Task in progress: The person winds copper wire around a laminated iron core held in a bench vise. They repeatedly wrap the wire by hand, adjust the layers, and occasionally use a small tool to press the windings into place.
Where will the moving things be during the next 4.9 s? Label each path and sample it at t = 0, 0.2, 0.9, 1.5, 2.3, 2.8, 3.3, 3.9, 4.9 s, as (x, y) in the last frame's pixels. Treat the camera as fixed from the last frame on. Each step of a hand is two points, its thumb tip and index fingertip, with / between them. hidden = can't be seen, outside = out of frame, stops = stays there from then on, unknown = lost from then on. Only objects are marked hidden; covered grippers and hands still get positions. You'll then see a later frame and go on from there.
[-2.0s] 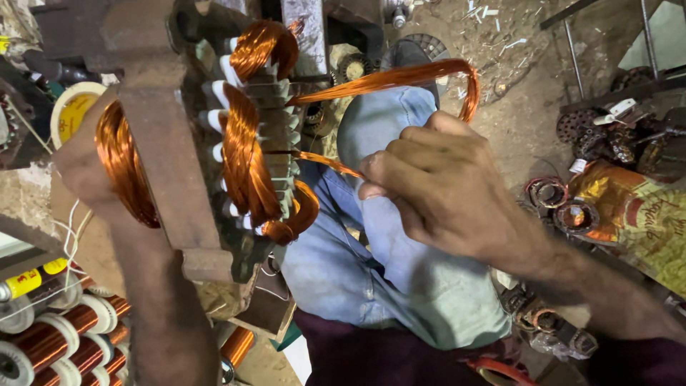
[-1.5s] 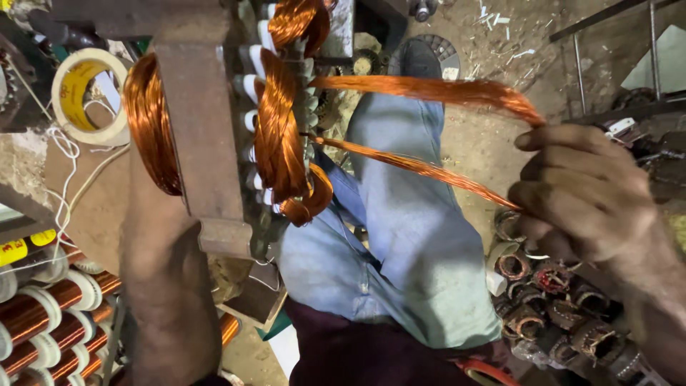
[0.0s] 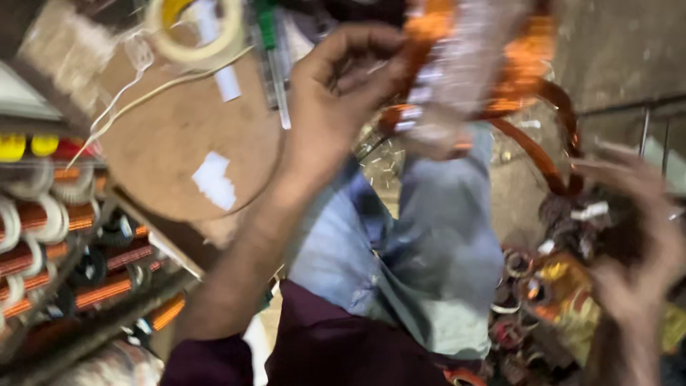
small white insulation paper piece: hidden hidden (217, 151) (351, 196) (361, 202) (385, 201) (495, 47) hidden hidden
left hand: (402, 91)/(339, 12) (418, 95)/(335, 27) (407, 111)/(352, 42) (328, 223)/(305, 180) (345, 200)/(345, 192) (368, 192)/(372, 187) (398, 138)/(351, 0) (442, 118)/outside (298, 223)/(273, 191)
right hand: (551, 236)/(553, 197) (541, 236)/(549, 209) (257, 183)/(225, 163) (357, 188)/(356, 170) (374, 205)/(375, 191) (400, 207)/(399, 194) (502, 74)/(518, 54) (503, 94)/(490, 62) (281, 159)/(269, 142)

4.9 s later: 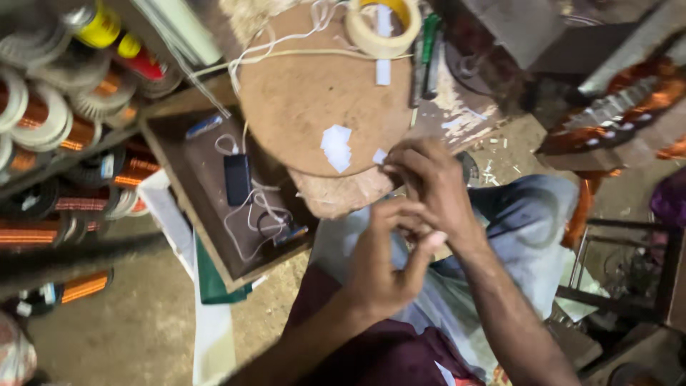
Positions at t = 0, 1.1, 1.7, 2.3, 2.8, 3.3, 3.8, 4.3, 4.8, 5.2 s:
copper wire coil loop: (580, 209) (580, 209) (580, 209) (580, 209) (512, 220) (588, 224) (604, 222) outside (669, 182) outside
small white insulation paper piece: (379, 157) (535, 237) hidden hidden hidden hidden hidden hidden hidden hidden
left hand: (441, 237)/(419, 202) (525, 228)/(529, 226) (573, 183)/(525, 121) (527, 197)/(518, 140) (530, 280)/(526, 279) (425, 242)/(422, 231) (579, 200)/(566, 118) (600, 168)/(588, 127) (564, 100)/(602, 98) (601, 105)/(621, 101)
right hand: (395, 175)/(394, 157) (538, 250)/(545, 237) (598, 181)/(613, 169) (551, 220)/(570, 200) (505, 272)/(506, 254) (565, 280)/(564, 266) (578, 274)/(590, 264) outside (587, 202)/(587, 172) (638, 180)/(656, 169)

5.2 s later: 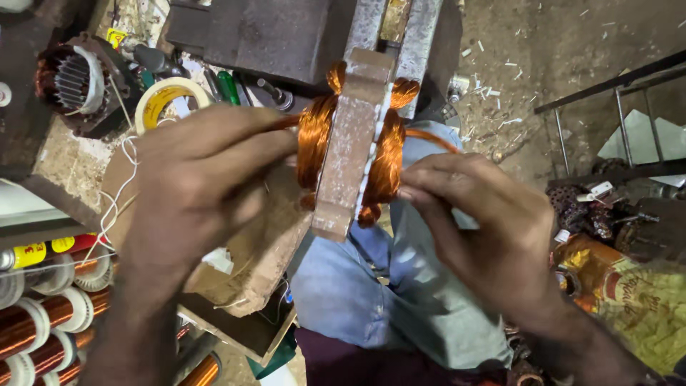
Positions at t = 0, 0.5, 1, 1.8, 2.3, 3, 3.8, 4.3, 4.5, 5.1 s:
copper wire coil loop: (429, 145) (402, 160) (401, 161) (395, 210) (409, 210) (407, 212) (408, 205) (436, 197) (426, 185) (399, 160)
left hand: (299, 150)/(305, 139) (277, 168)/(286, 150) (266, 192)/(279, 172) (327, 151)/(319, 138) (325, 146)/(299, 155) (331, 168)/(326, 149) (310, 197)/(298, 163) (344, 197)/(335, 155) (347, 211)/(349, 176) (320, 203)/(327, 171)
right hand: (400, 193)/(404, 177) (395, 211)/(386, 189) (402, 192)/(403, 177) (390, 159)/(387, 141) (395, 156)/(401, 135) (370, 169)/(421, 94) (412, 268)/(433, 259) (423, 210)/(428, 196) (402, 194)/(410, 175) (391, 194)/(397, 170)

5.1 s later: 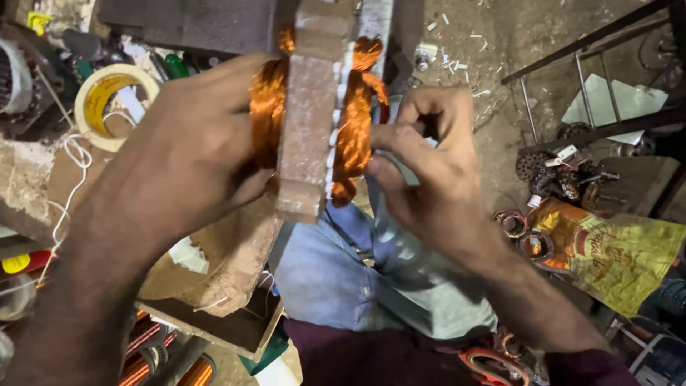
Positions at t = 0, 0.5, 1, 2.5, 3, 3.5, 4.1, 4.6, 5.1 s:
copper wire coil loop: (377, 107) (371, 113) (365, 128) hidden hidden hidden hidden (369, 127) (369, 127)
small white insulation paper piece: hidden hidden hidden hidden hidden (196, 230) (340, 257) (393, 266) (380, 239)
left hand: (298, 172)/(302, 135) (278, 149)/(288, 136) (271, 151)/(280, 144) (162, 276)/(131, 269) (152, 270)/(127, 262) (163, 265)/(135, 258) (326, 268)/(323, 248) (370, 269)/(374, 258) (339, 236)/(347, 229)
right hand: (371, 159)/(374, 131) (364, 167)/(365, 138) (373, 169)/(373, 147) (202, 268)/(158, 249) (191, 260)/(157, 245) (223, 234)/(197, 230) (353, 265)/(347, 241) (400, 276)/(401, 261) (397, 237)/(390, 230)

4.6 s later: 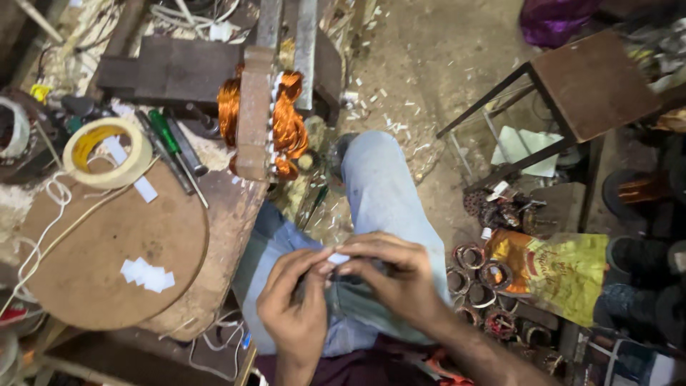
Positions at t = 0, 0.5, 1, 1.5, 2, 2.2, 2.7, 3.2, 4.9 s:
copper wire coil loop: (297, 131) (297, 131) hidden hidden hidden (312, 110) (307, 131) (307, 129) hidden
small white insulation paper piece: (339, 258) (324, 233) hidden hidden hidden hidden hidden hidden hidden
left hand: (320, 263)/(321, 251) (289, 233)/(293, 225) (216, 130)/(203, 106) (212, 130)/(207, 119) (234, 107)/(228, 92) (268, 114)/(254, 99) (263, 120)/(255, 83) (258, 110)/(240, 88) (285, 233)/(275, 226)
right hand: (348, 268)/(345, 253) (339, 231)/(332, 225) (305, 149)/(297, 135) (312, 173)/(302, 154) (290, 117)/(291, 92) (317, 106)/(305, 80) (316, 116)/(318, 91) (304, 114)/(298, 96) (242, 215)/(246, 216)

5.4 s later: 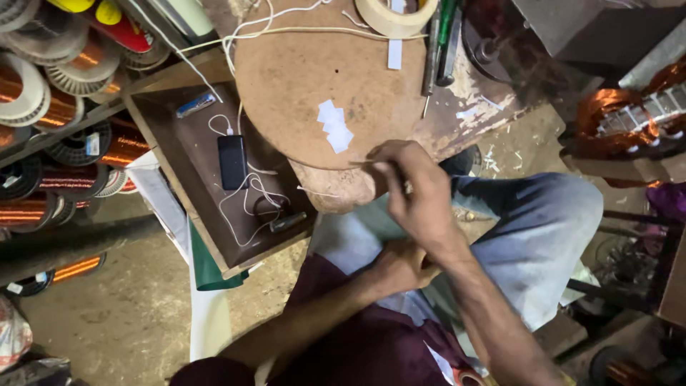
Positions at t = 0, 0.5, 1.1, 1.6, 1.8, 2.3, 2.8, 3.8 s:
laminated iron stator core with copper windings: (638, 134) (638, 134) (638, 134) (638, 134) (638, 134) (638, 134) (638, 134) (620, 170)
small white insulation paper piece: hidden (500, 240) (519, 264) (596, 276) outside (680, 161) (676, 148) hidden
left hand: (443, 264)/(436, 245) (480, 249)/(493, 220) (508, 253)/(521, 253) (547, 234)/(558, 236) (582, 128)/(607, 110) (606, 130)/(631, 117) (615, 133)/(640, 116) (637, 210)/(639, 147)
right hand: (383, 167)/(384, 157) (516, 251)/(513, 237) (518, 276)/(526, 265) (606, 287)/(617, 277) outside (684, 173)/outside (685, 157)/outside outside/(662, 132)

